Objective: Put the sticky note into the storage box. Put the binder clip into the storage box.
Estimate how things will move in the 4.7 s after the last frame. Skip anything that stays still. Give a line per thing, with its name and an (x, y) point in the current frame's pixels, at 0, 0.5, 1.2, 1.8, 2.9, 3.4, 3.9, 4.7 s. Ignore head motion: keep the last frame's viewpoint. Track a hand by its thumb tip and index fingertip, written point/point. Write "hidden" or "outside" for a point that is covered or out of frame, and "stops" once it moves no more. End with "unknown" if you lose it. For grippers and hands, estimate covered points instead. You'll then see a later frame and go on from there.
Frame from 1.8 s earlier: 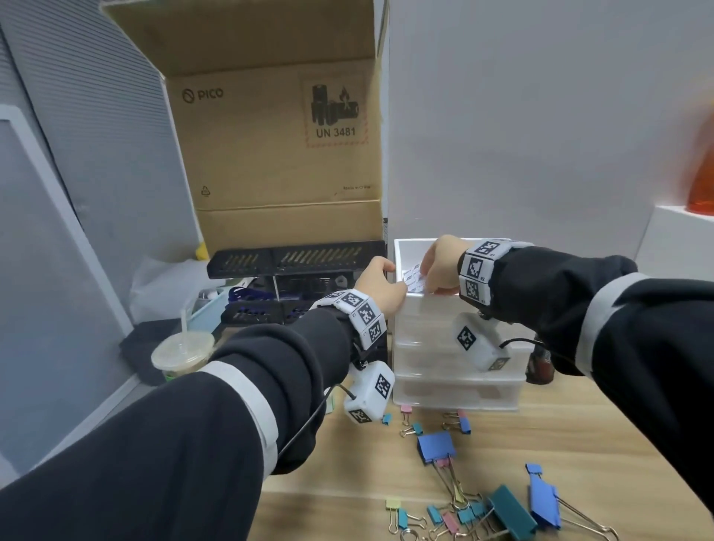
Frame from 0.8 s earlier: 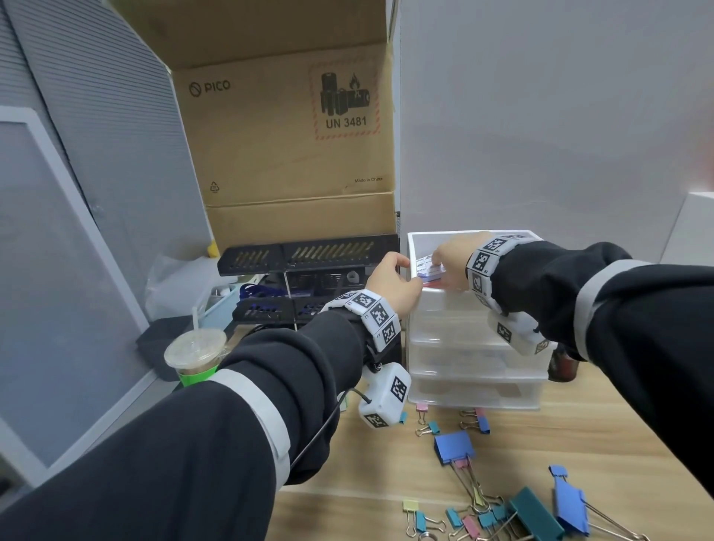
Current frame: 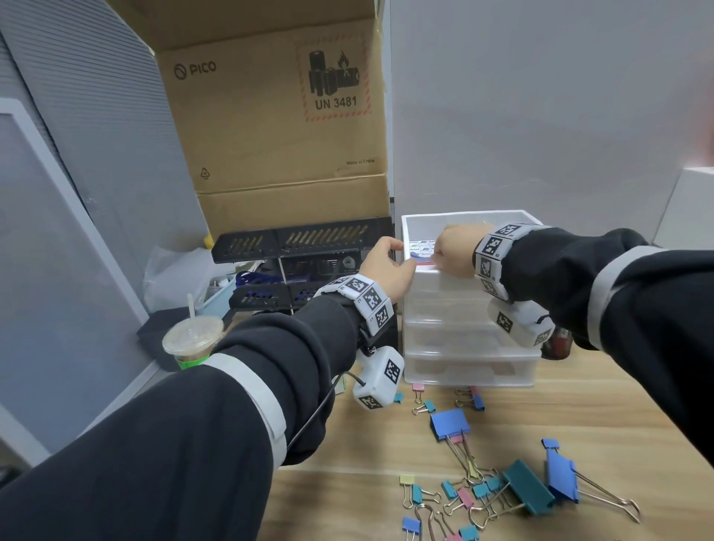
large blue binder clip: (450, 424) (450, 424) (465, 442) (439, 420) (372, 510) hidden hidden (420, 457)
large blue binder clip: (561, 475) (561, 475) (563, 474) (568, 444) hidden hidden hidden hidden
large teal binder clip: (529, 486) (529, 486) (529, 486) (529, 486) (527, 487) (508, 508) (508, 508) hidden
large teal binder clip: hidden outside outside outside outside outside outside (444, 505)
left hand: (412, 258)/(405, 247) (416, 315)/(407, 316) (443, 457)/(466, 434) (442, 455)/(421, 418) (385, 500)/(383, 511) outside (443, 535)/outside (439, 451)/(432, 429)
right hand: (435, 250)/(450, 258) (459, 252)/(456, 249) (577, 526)/(546, 454) (571, 482)/(553, 436) outside/(512, 482) outside/(493, 518) outside/(500, 527) (438, 489)/(456, 476)

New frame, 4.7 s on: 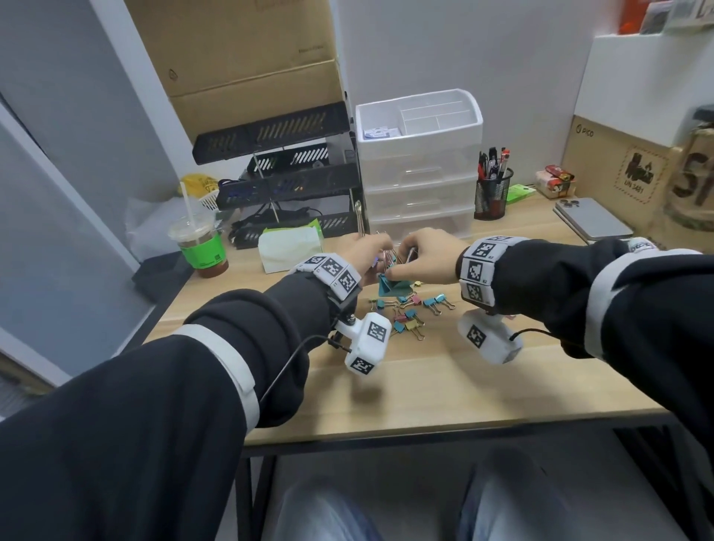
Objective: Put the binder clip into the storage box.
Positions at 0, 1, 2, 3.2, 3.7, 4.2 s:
large blue binder clip: (376, 263) (393, 212) (402, 101) (390, 108) (384, 112) (379, 111)
large teal binder clip: hidden (398, 240) (443, 99) (451, 106) (445, 103) hidden
large teal binder clip: (393, 286) (421, 242) (451, 100) (454, 104) (447, 102) hidden
left hand: (388, 254)/(384, 247) (408, 210)/(407, 195) (405, 86)/(400, 93) (399, 92)/(393, 97) (392, 95)/(386, 100) (387, 92)/(382, 100)
right hand: (387, 273)/(400, 270) (407, 235)/(408, 234) (436, 97)/(449, 96) (444, 99)/(440, 104) (444, 94)/(438, 100) (435, 110)/(419, 114)

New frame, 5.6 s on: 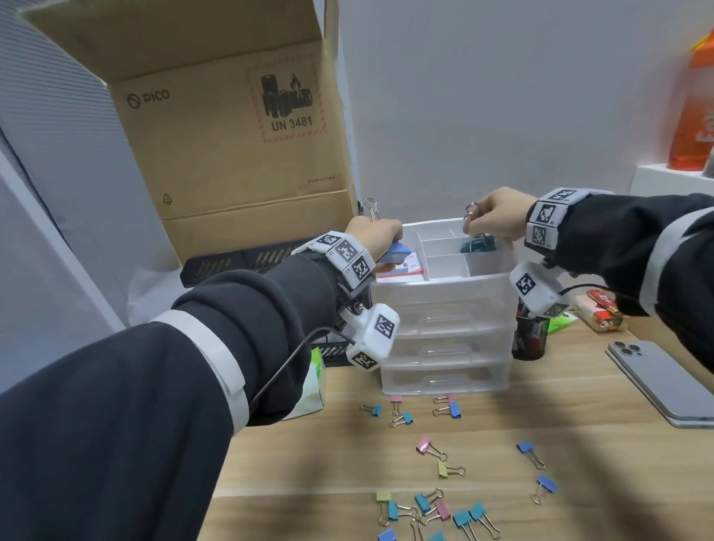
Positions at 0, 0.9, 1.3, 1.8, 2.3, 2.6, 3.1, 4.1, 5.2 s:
large blue binder clip: (395, 252) (404, 253) (408, 260) (415, 273) (401, 268) (404, 256) (426, 292) (442, 241) (449, 251)
large blue binder clip: hidden hidden (511, 200) (439, 251) (420, 253) (420, 240) (441, 282) (448, 240) (453, 251)
left hand: (397, 239)/(393, 235) (409, 237)/(406, 239) (425, 215)/(416, 242) (428, 236)/(439, 263) (433, 239)/(426, 246) (431, 222)/(428, 234) (469, 268)/(461, 270) (435, 241)/(438, 224) (440, 248)/(445, 254)
right hand: (470, 230)/(473, 235) (471, 249)/(478, 241) (487, 225)/(495, 195) (438, 292)/(423, 223) (436, 273)/(451, 218) (457, 233)/(468, 255) (447, 233)/(442, 230) (441, 207)/(443, 205) (477, 231)/(471, 232)

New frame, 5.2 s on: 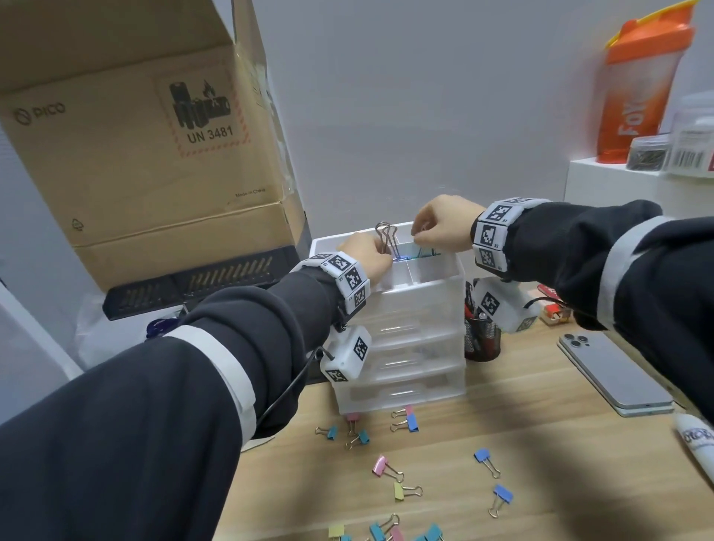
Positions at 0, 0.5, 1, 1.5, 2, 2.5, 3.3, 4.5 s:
left hand: (384, 257)/(389, 262) (376, 248)/(379, 261) (370, 253)/(353, 246) (323, 313)/(321, 304) outside outside outside (317, 529)/outside
right hand: (417, 237)/(413, 237) (406, 230)/(421, 228) (424, 240)/(434, 223) (462, 294)/(466, 286) (463, 528)/(459, 502) (446, 538)/(454, 533) (442, 514)/(439, 513) (432, 529)/outside

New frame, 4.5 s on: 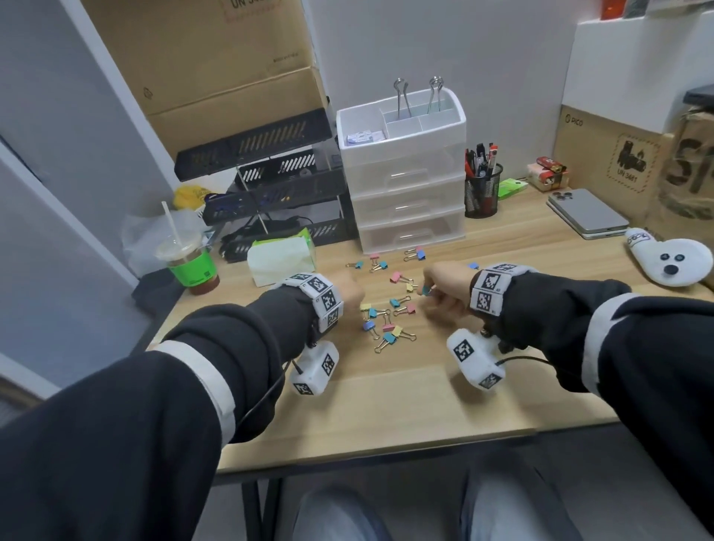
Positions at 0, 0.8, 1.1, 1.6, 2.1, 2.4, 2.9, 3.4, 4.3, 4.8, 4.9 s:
small teal binder clip: (383, 265) (383, 265) (383, 265) (383, 265) (383, 265) (383, 265) (383, 265) (381, 265) (451, 219) hidden hidden
bunch of small teal binder clips: hidden hidden hidden (439, 269) (450, 258) (453, 256) hidden hidden (453, 220) (429, 239) (424, 239)
left hand: (353, 299)/(354, 307) (369, 315)/(366, 320) unknown
right hand: (432, 288)/(427, 296) (398, 342)/(384, 338) unknown

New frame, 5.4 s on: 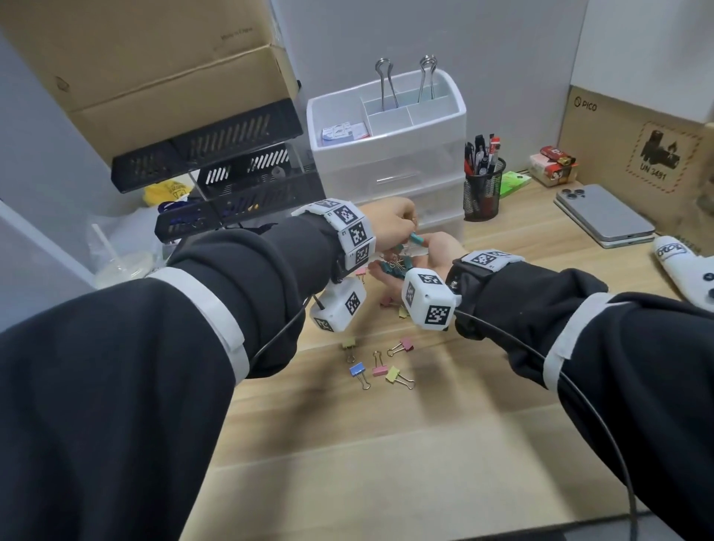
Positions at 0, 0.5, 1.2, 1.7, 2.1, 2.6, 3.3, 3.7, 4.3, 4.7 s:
bunch of small teal binder clips: (396, 267) (423, 256) (399, 26) (378, 31) (375, 63) (379, 68) (387, 81) (382, 78) (384, 76) hidden
left hand: (404, 227)/(413, 232) (389, 213)/(407, 222) (302, 106)/(300, 105) (306, 116)/(308, 117) (309, 122)/(303, 115) (311, 120)/(306, 115) stops
right hand: (404, 243)/(381, 249) (409, 250)/(402, 251) (377, 29)/(383, 18) (370, 35)/(367, 30) (358, 57)/(358, 60) (361, 56)/(359, 64) (372, 91)/(378, 87) (370, 95)/(376, 82) (363, 87)/(374, 88) (363, 49)/(374, 54)

